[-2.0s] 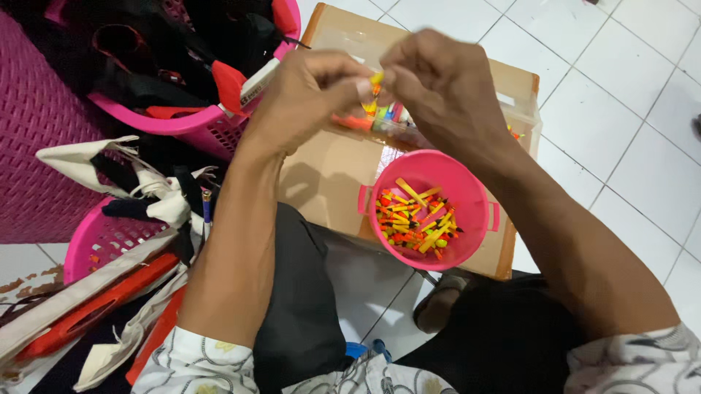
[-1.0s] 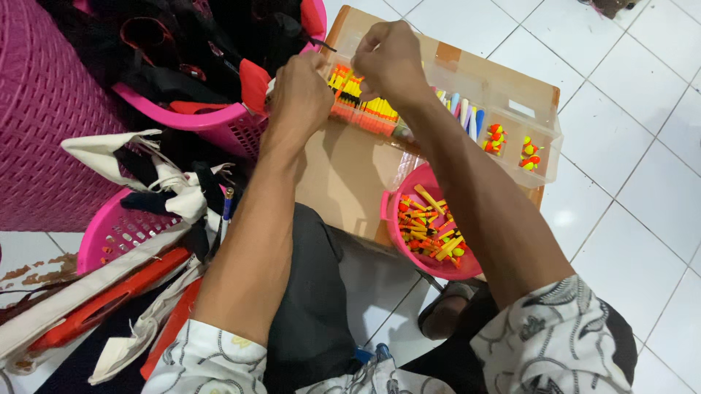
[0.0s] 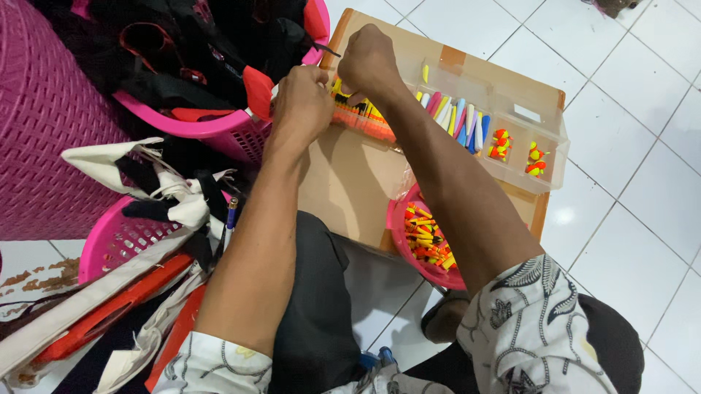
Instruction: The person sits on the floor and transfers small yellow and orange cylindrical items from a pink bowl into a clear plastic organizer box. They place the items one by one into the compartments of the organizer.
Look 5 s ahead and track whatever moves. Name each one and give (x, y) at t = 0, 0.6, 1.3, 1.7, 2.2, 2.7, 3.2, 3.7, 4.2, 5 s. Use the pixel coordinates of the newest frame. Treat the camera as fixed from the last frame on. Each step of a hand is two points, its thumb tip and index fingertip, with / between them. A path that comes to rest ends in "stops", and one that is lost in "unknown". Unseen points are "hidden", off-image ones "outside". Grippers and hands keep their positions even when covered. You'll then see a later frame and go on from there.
yellow and orange fishing float: hidden hidden hidden hidden hidden (458, 205) (468, 163) (375, 78) (343, 85) hidden
left hand: (314, 97)/(329, 96) (312, 102)/(315, 104) (319, 95)/(330, 78) (317, 104)/(322, 103) (324, 92)/(329, 100) (373, 76)/(380, 72) (459, 169)/(470, 169) (331, 76)/(342, 64) (320, 95)/(327, 76) (323, 95)/(331, 78)
right hand: (343, 76)/(342, 70) (361, 92)/(351, 81) (385, 106)/(390, 132) (447, 240)/(435, 215) (419, 218)/(425, 209) (472, 217)/(480, 224) (472, 159)/(481, 145) (382, 61)/(389, 65) (359, 88)/(368, 88) (359, 93)/(358, 80)

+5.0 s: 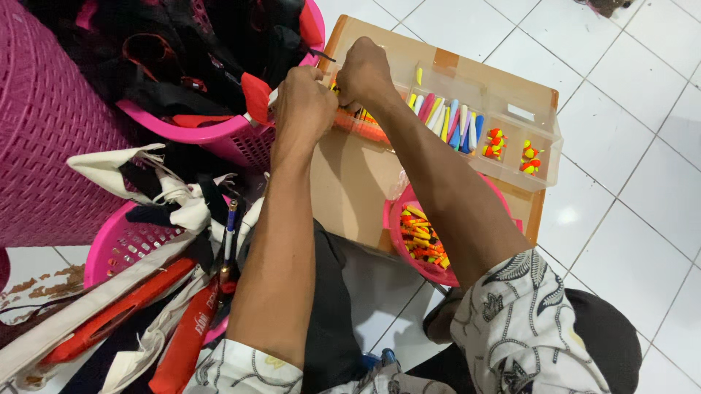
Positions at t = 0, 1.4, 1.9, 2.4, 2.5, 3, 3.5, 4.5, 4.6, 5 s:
yellow and orange fishing float: hidden hidden hidden hidden hidden hidden hidden (370, 62) (355, 59) (349, 67)
left hand: (319, 98)/(327, 82) (316, 99)/(324, 77) (317, 102)/(320, 103) (318, 92)/(324, 72) (319, 97)/(327, 75) (320, 107)/(319, 99) (320, 105)/(321, 101) (371, 73)/(379, 77) (359, 64)/(357, 78) (346, 76)/(334, 89)
right hand: (355, 96)/(353, 83) (361, 99)/(352, 87) (360, 99)/(355, 89) (360, 76)/(350, 91) (368, 91)/(364, 106) (441, 227)/(427, 215) (444, 232)/(429, 212) (366, 87)/(379, 85) (363, 87)/(371, 85) (353, 56)/(353, 56)

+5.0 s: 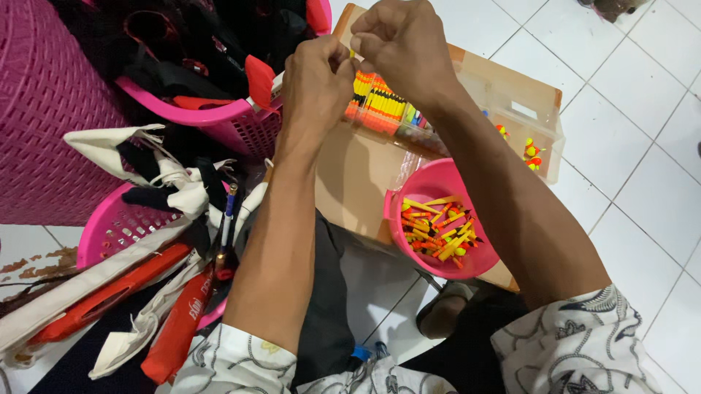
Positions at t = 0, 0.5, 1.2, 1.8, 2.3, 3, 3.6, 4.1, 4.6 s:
left hand: (349, 62)/(337, 75) (327, 52)/(329, 63) (320, 55)/(325, 65) (323, 51)/(328, 64) (323, 57)/(328, 67) (332, 48)/(331, 62) (327, 52)/(329, 67) (331, 49)/(331, 64) (332, 48)/(332, 63)
right hand: (357, 41)/(357, 41) (358, 48)/(358, 44) (353, 64)/(348, 69) (370, 85)/(364, 60) (368, 85)/(364, 77) (357, 75)/(358, 69) (370, 88)/(363, 73) (366, 88)/(360, 77) (362, 77)/(362, 66)

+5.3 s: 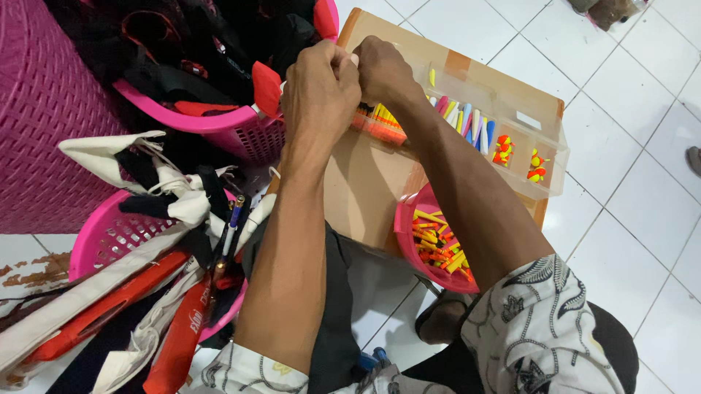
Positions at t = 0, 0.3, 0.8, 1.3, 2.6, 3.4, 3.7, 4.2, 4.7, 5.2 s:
right hand: (367, 85)/(370, 78) (360, 81)/(368, 77) (362, 84)/(367, 79) (381, 90)/(378, 92) (391, 94)/(366, 110) (384, 102)/(372, 105) (382, 97)/(364, 102) (385, 94)/(372, 102) (380, 113)/(380, 101) (380, 112)/(379, 101)

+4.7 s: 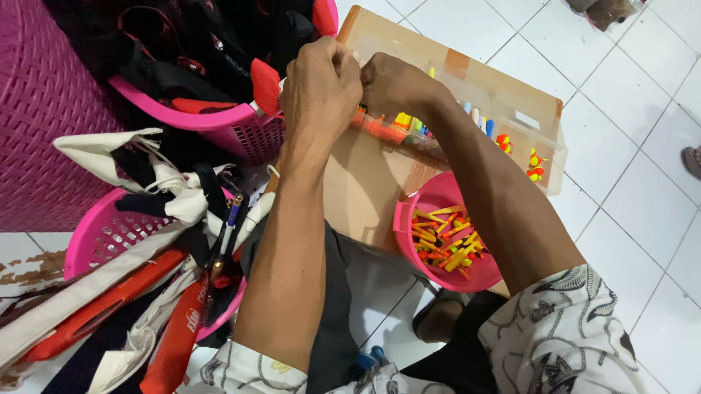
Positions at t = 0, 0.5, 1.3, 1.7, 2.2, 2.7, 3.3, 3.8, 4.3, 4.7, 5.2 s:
yellow and orange fishing float: hidden hidden hidden hidden hidden hidden hidden hidden (456, 175) (415, 121) (368, 59)
left hand: (344, 59)/(348, 75) (345, 59)/(349, 71) (349, 57)/(347, 76) (378, 73)/(372, 87) (411, 98)/(402, 109) (390, 83)/(384, 96) (385, 78)/(376, 94) (385, 77)/(378, 92) (422, 80)/(427, 82) (387, 78)/(394, 74) (341, 62)/(345, 79)
right hand: (380, 112)/(380, 100) (379, 110)/(378, 100) (392, 85)/(372, 102) (462, 229)/(458, 236) (437, 233)/(425, 220) (441, 240)/(441, 246) (434, 241)/(427, 242) (460, 236)/(439, 233) (465, 191)/(454, 177) (391, 77)/(406, 68) (373, 39)/(385, 43)

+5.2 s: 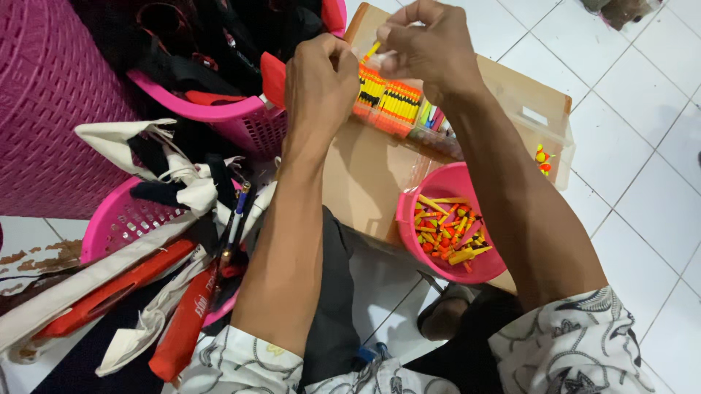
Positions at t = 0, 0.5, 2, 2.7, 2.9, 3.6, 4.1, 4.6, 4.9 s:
yellow and orange fishing float: (372, 50) (359, 74) hidden hidden hidden hidden hidden hidden hidden
left hand: (346, 52)/(350, 69) (334, 43)/(340, 53) (316, 43)/(320, 63) (318, 46)/(322, 57) (316, 45)/(320, 63) (314, 47)/(318, 68) (315, 44)/(317, 66) (316, 44)/(313, 70) (314, 47)/(320, 65)
right hand: (377, 31)/(389, 34) (365, 60)/(368, 69) (366, 57)/(364, 68) (373, 72)/(360, 77) (373, 70)/(356, 76) (372, 74)/(354, 76) (375, 70)/(357, 75) (400, 52)/(386, 61) (393, 63)/(379, 73)

